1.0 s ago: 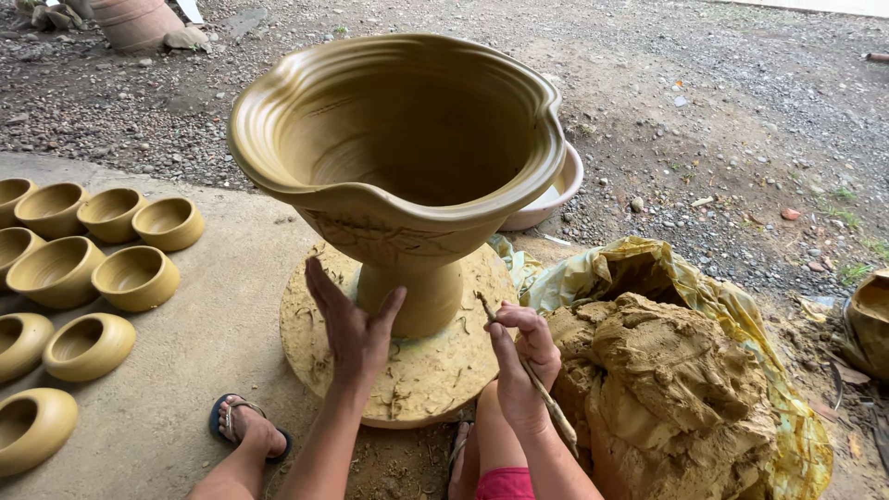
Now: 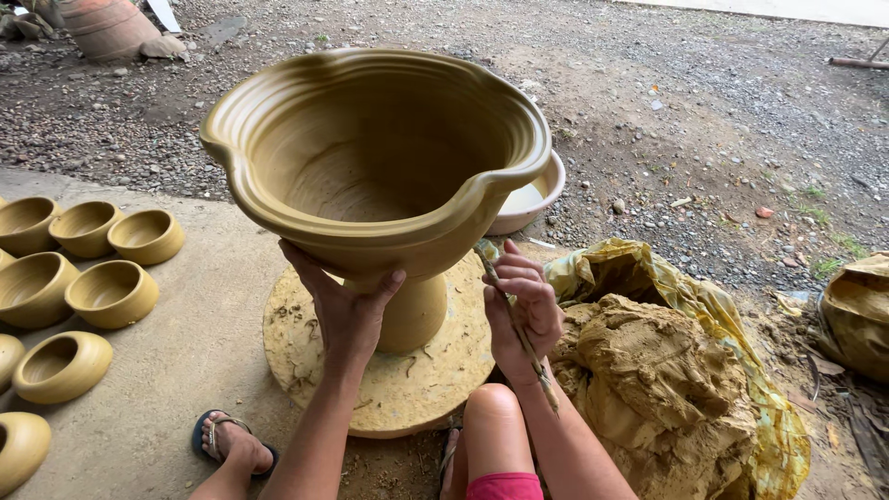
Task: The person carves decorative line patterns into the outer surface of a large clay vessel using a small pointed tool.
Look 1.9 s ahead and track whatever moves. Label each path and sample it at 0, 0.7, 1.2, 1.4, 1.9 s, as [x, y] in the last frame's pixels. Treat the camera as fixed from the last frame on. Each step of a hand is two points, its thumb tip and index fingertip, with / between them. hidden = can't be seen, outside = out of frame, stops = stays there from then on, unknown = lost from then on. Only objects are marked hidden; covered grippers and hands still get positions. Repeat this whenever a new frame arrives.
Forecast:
small pointed carving tool: [521, 335] [443, 334] [430, 333] [431, 334] [452, 328]
left hand: [406, 274]/[283, 234] [393, 272]/[274, 231] stops
right hand: [489, 284]/[500, 284] [411, 286]/[422, 285] [404, 282]/[411, 283] [406, 279]/[412, 282] [422, 284]/[428, 286]

